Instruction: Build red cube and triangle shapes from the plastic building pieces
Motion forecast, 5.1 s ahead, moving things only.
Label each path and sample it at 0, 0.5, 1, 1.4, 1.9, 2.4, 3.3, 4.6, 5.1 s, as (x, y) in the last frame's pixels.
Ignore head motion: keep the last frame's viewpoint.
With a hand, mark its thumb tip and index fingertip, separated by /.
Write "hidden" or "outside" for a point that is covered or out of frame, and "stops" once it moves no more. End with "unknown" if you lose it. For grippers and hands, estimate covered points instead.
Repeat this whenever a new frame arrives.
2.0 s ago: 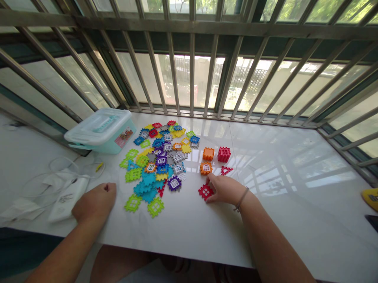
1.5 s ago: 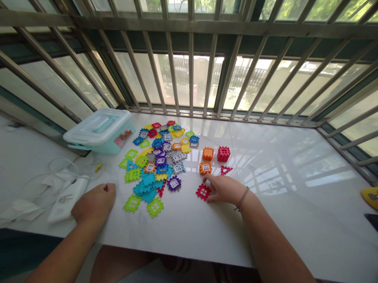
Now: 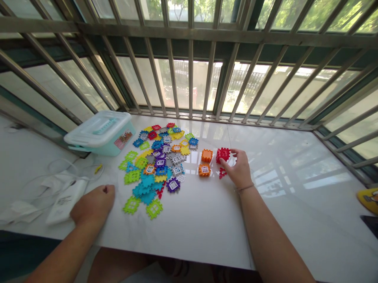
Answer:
right hand: (223, 159)/(230, 151) (223, 158)/(230, 150) (227, 158)/(226, 154) (227, 159)/(225, 156) (225, 158)/(225, 155) (224, 158)/(224, 156) (225, 158)/(227, 152) (218, 162)/(229, 147) (215, 162)/(230, 148)

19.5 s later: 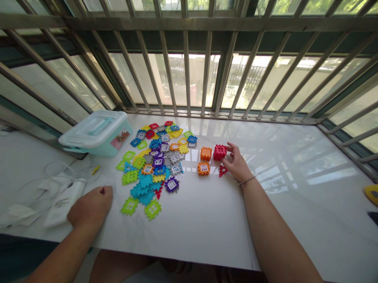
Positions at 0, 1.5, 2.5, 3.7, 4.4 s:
right hand: (221, 159)/(227, 143) (221, 158)/(227, 142) (221, 158)/(227, 143) (225, 157)/(225, 153) (225, 158)/(225, 154)

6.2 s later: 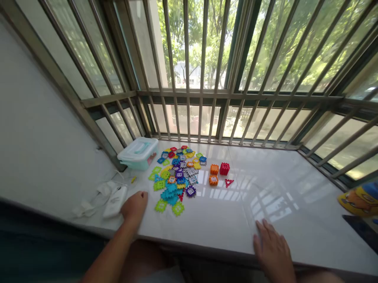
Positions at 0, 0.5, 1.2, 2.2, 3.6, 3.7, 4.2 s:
red triangle building tile: (181, 197) (181, 197) (181, 197) (185, 207) (218, 222) (219, 218) (236, 186)
left hand: (143, 193)/(143, 200) (144, 194)/(143, 203) (147, 197)/(146, 207) (187, 209)/(183, 203) (220, 218)/(215, 216) (219, 215)/(214, 213) (161, 210)/(159, 217)
right hand: (254, 239)/(256, 219) (248, 232)/(251, 219) (225, 231)/(222, 217) (226, 232)/(223, 218) (220, 231)/(218, 215) (221, 226)/(221, 211) (231, 189)/(237, 181)

